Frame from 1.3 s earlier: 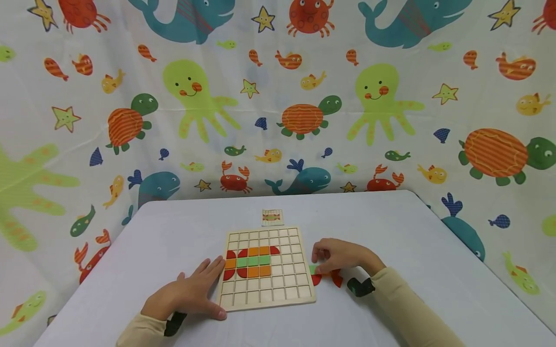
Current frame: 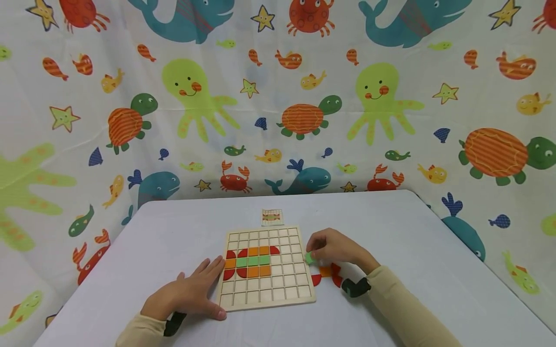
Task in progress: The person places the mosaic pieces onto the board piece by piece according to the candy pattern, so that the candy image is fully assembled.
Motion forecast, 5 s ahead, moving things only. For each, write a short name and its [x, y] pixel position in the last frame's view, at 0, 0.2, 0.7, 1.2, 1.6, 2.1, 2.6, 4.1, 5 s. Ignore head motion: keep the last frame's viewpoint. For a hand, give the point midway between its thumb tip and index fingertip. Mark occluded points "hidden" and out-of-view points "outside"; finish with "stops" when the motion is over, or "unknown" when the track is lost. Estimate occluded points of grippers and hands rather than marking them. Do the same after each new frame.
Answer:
light green square tile: [309, 258] [307, 257] [296, 249] [284, 251] [278, 257] stops
right hand: [304, 256] [301, 254] [292, 247] [281, 249] [273, 256] [271, 257] [271, 258] [312, 261] [311, 283]

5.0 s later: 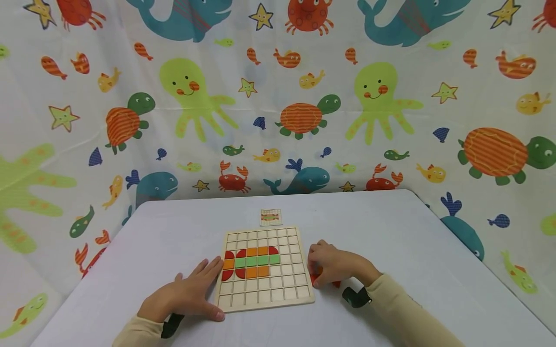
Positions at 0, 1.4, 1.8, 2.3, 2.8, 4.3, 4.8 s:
red quarter-circle tile: [314, 280] [310, 244] [299, 244] [282, 253] [275, 266] stops
right hand: [309, 283] [306, 245] [295, 244] [279, 251] [272, 261] [274, 259] [305, 245]

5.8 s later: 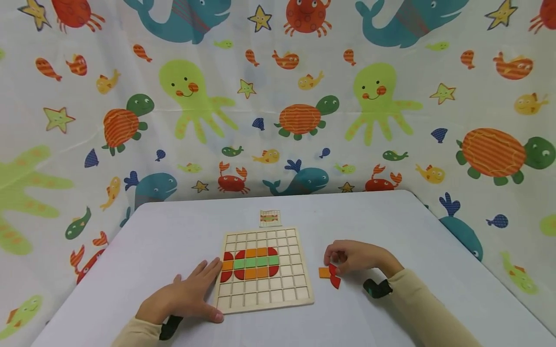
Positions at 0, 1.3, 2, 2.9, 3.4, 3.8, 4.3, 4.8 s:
red quarter-circle tile: [333, 270] [331, 252] [308, 241] [286, 245] [284, 249] stops
right hand: [326, 272] [322, 250] [302, 240] [280, 244] [278, 247] stops

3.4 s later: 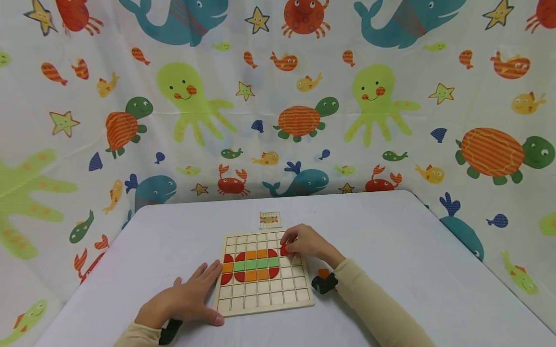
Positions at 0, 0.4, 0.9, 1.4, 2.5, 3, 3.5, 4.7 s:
orange square tile: [323, 274] [323, 274] [323, 274] [323, 274] [323, 274] [324, 274] [318, 271] [290, 261]
right hand: [278, 248] [277, 250] [278, 251] [278, 250] [308, 259] [318, 277] [315, 273] [285, 259]

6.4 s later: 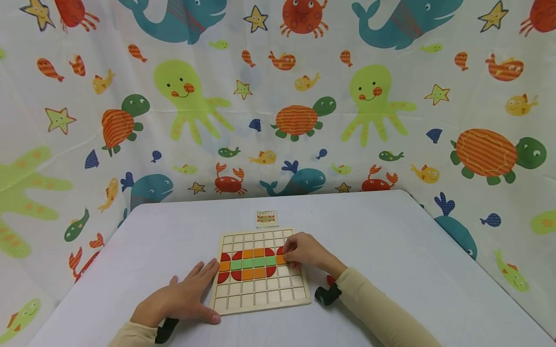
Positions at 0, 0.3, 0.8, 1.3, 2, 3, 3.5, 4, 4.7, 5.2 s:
red quarter-circle tile: [331, 280] [331, 280] [331, 280] [331, 280] [331, 280] [331, 279] [330, 271] [316, 267] [294, 269] [285, 268]
right hand: [278, 260] [278, 259] [280, 258] [284, 260] [317, 273] [328, 283] [325, 272] [309, 267] [288, 269] [279, 268]

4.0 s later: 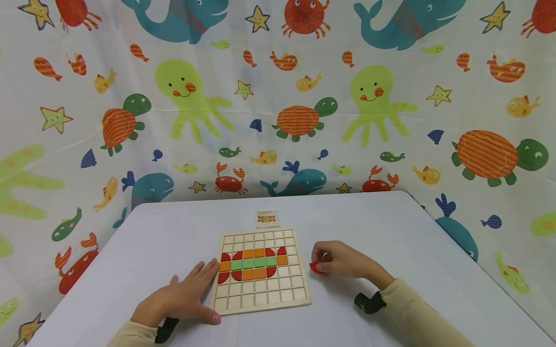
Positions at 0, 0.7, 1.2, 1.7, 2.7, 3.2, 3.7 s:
red quarter-circle tile: [316, 268] [295, 270] [285, 268] stops
right hand: [310, 268] [288, 269] [280, 268] [279, 269] stops

